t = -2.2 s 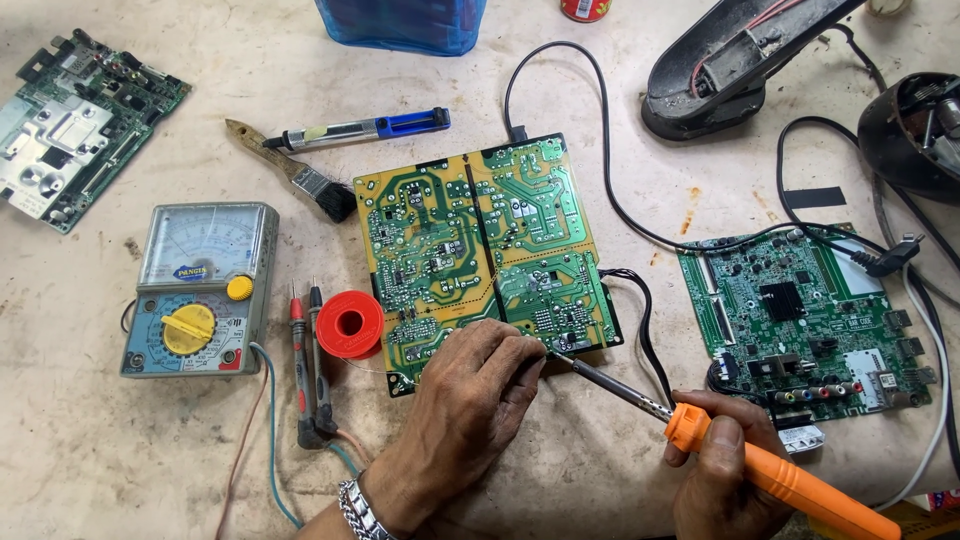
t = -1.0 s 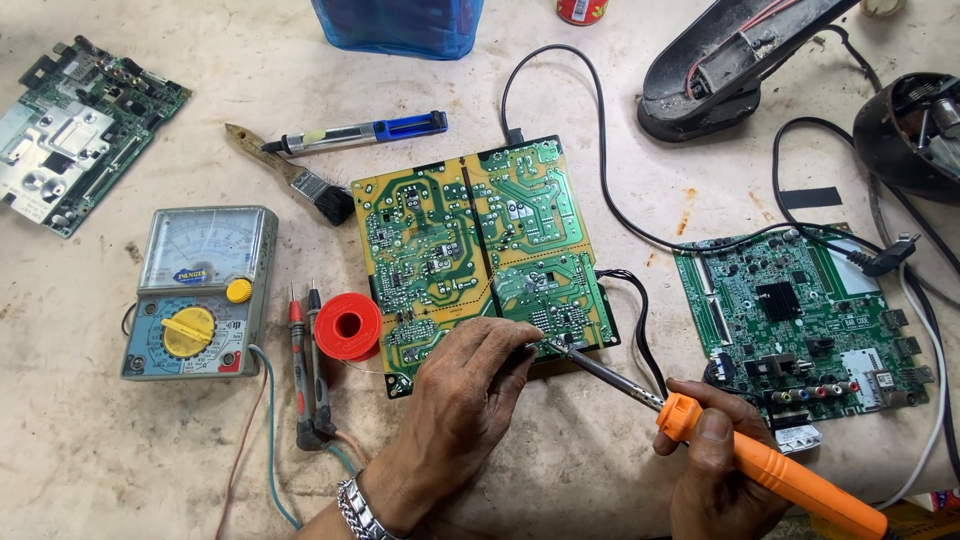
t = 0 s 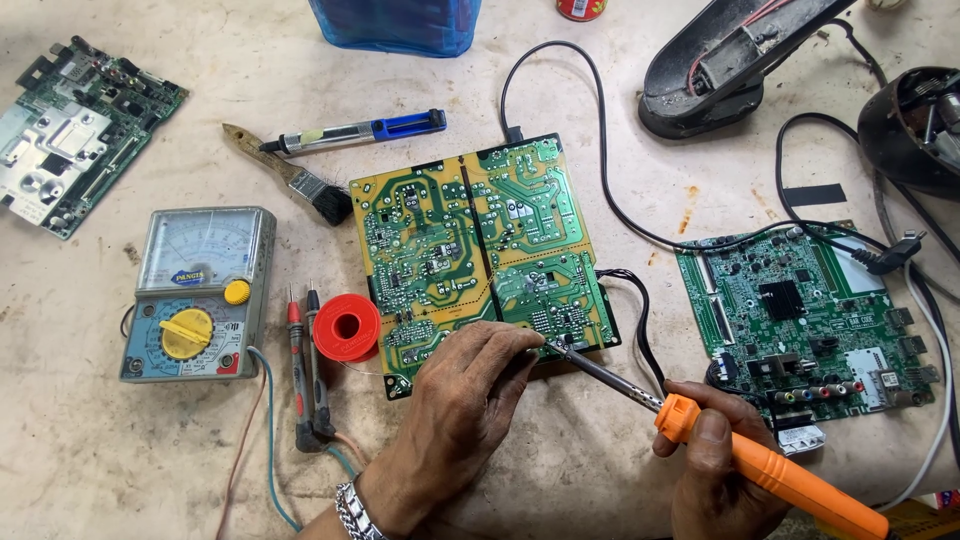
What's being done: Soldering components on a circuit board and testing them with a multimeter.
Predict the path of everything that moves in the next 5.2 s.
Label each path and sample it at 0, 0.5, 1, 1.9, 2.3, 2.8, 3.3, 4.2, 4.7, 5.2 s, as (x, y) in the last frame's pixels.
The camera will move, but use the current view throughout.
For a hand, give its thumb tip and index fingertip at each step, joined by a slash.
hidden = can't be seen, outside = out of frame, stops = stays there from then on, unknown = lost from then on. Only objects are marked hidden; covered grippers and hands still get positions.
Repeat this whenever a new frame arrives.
right hand: (715, 411)/(678, 391) (715, 414)/(678, 392) (720, 415)/(685, 395) (714, 418)/(678, 393) (714, 420)/(679, 395) (728, 423)/(694, 400) (718, 416)/(682, 395) (721, 418)/(686, 396) (715, 411)/(677, 390) (745, 422)/(705, 400)

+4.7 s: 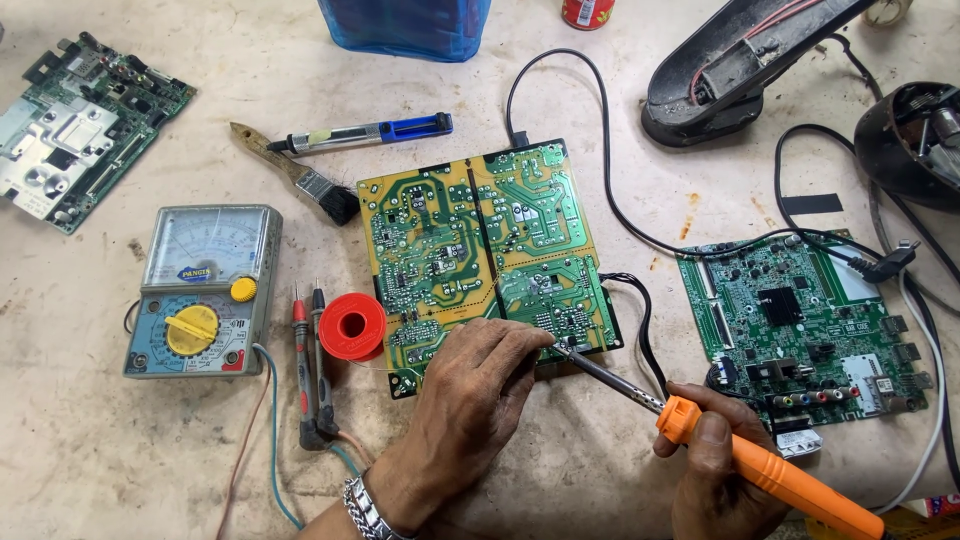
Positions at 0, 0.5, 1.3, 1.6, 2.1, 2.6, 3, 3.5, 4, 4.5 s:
orange soldering iron: (715, 440) (731, 441) (737, 441) (739, 455) (826, 494) (796, 466) (813, 499) (764, 477) (714, 471) (688, 460)
yellow and green circuit board: (485, 262) (485, 262) (485, 262) (486, 266) (475, 218) (439, 124) (508, 247) (508, 264) stops
left hand: (535, 364)/(550, 339) (526, 348)/(534, 324) (423, 357)/(425, 333) (462, 388)/(455, 358) (430, 351)/(422, 325) (345, 180)/(339, 162) (493, 386)/(492, 365) (487, 378)/(495, 351) (521, 414)/(513, 360) (494, 376)/(511, 342)
right hand: (716, 413)/(678, 392) (745, 424)/(705, 402) (749, 420)/(707, 398) (746, 430)/(711, 406) outside/(830, 453) (842, 485)/(829, 444) outside/(818, 455) (806, 508)/(780, 443) (743, 490)/(725, 431) (701, 449)/(678, 410)

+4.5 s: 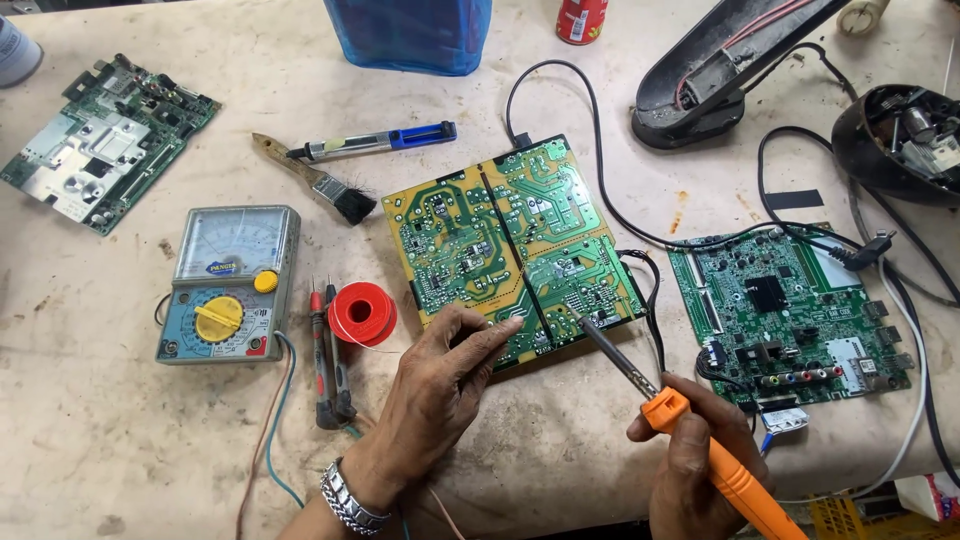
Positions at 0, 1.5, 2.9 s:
yellow and green circuit board: (513, 252) (506, 272) (506, 272)
left hand: (502, 351)/(518, 318) (508, 338)/(506, 324) (418, 361)/(413, 345)
right hand: (694, 414)/(673, 382) (704, 414)/(671, 394) (710, 413)/(689, 401)

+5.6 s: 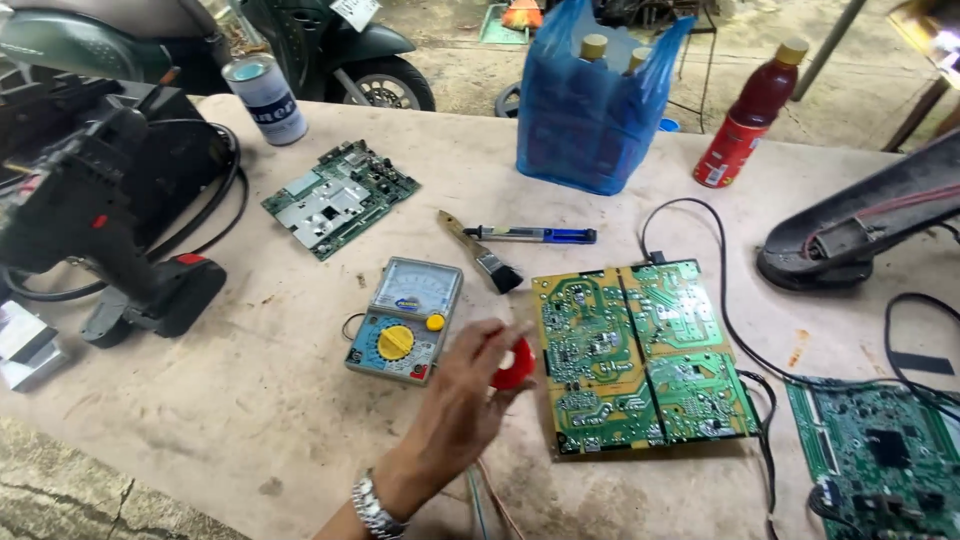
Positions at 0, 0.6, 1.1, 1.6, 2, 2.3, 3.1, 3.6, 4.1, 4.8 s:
yellow and green circuit board: (642, 355) (642, 355) (642, 355) (627, 353) (612, 353) stops
red spool of solder wire: (511, 363) (289, 353) (268, 354) stops
red-tipped test probe: hidden (461, 387) (499, 389) (800, 404) (796, 447) (703, 477) (537, 330) (528, 330) (440, 420) (572, 386)
black-tipped test probe: hidden (473, 383) (511, 392) (778, 395) (776, 446) (718, 529) outside (826, 438) (905, 501) (821, 503)
left hand: (523, 384)/(523, 323) (319, 365)/(299, 315) (396, 340)/(385, 322) (386, 340)/(371, 318) (479, 349)/(476, 314) (682, 449)/(724, 439) (595, 307)/(617, 299) (584, 304)/(600, 304) (487, 405)/(496, 406) (537, 397)/(549, 393)

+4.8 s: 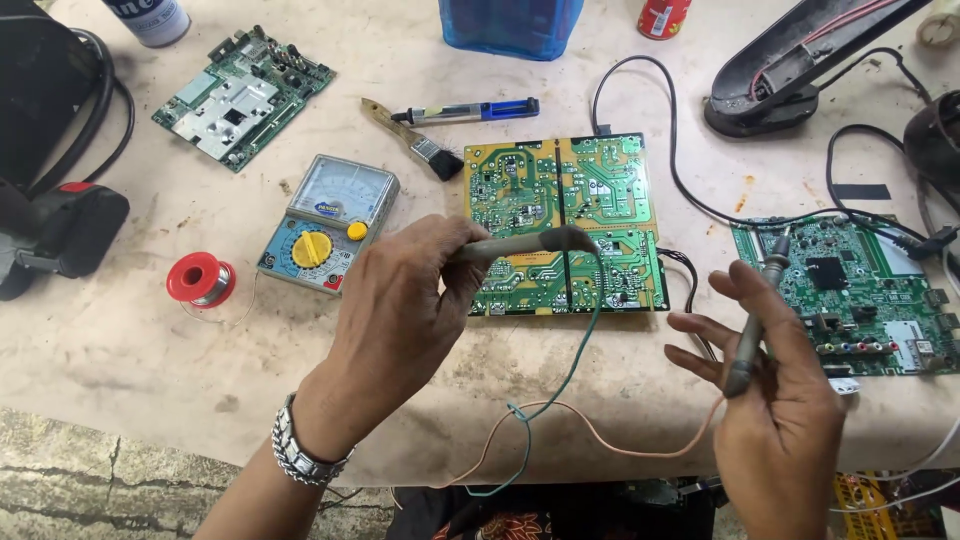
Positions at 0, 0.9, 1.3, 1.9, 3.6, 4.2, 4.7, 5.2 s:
red-tipped test probe: (513, 245) (424, 268) (415, 281) (459, 414) (530, 392) (535, 423) (450, 406) (322, 297)
black-tipped test probe: (758, 315) (545, 432) (501, 440) (550, 411) hidden hidden (858, 401) (751, 316)
left hand: (476, 258)/(488, 252) (460, 265)/(504, 314) (460, 293)/(497, 340) (464, 418)/(487, 394) (517, 415)/(510, 416) (540, 439)/(543, 441) (446, 411)/(463, 381) (372, 234)/(418, 255)
right hand: (732, 361)/(737, 265) (490, 475)/(509, 453) (442, 462)/(496, 459) (501, 429)/(516, 422) (569, 449)/(526, 458) unknown

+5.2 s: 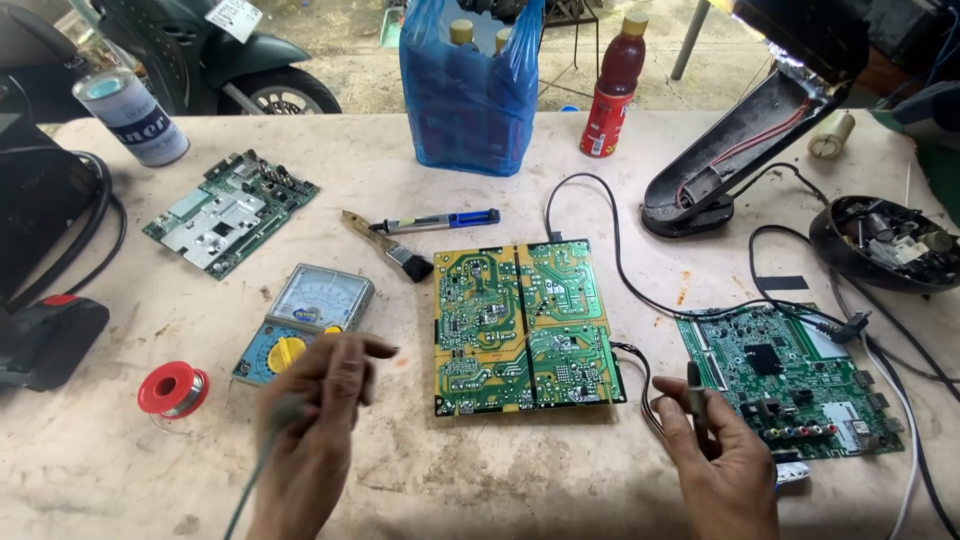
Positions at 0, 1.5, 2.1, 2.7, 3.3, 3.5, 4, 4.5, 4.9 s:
red-tipped test probe: (297, 408) (450, 280) (469, 287) (505, 293) (519, 306) (518, 307) (519, 304) (512, 302) (451, 275)
black-tipped test probe: (698, 405) (641, 390) (706, 386) (670, 398) (645, 372) (642, 375) (636, 373) (642, 377) (669, 381)
left hand: (346, 348)/(388, 362) (453, 293)/(454, 281) (475, 248)/(518, 268) (540, 309)/(549, 310) (549, 318)/(552, 325) (549, 317)/(552, 325) (547, 316)/(551, 323) (542, 309)/(549, 313) (474, 261)/(487, 272)
right hand: (658, 410)/(652, 382) (616, 392)/(630, 380) (716, 365)/(700, 326) (637, 362)/(632, 333) (595, 353)/(587, 344) (589, 353)/(582, 345) (584, 351)/(576, 340) (593, 356)/(586, 340) (629, 348)/(625, 324)

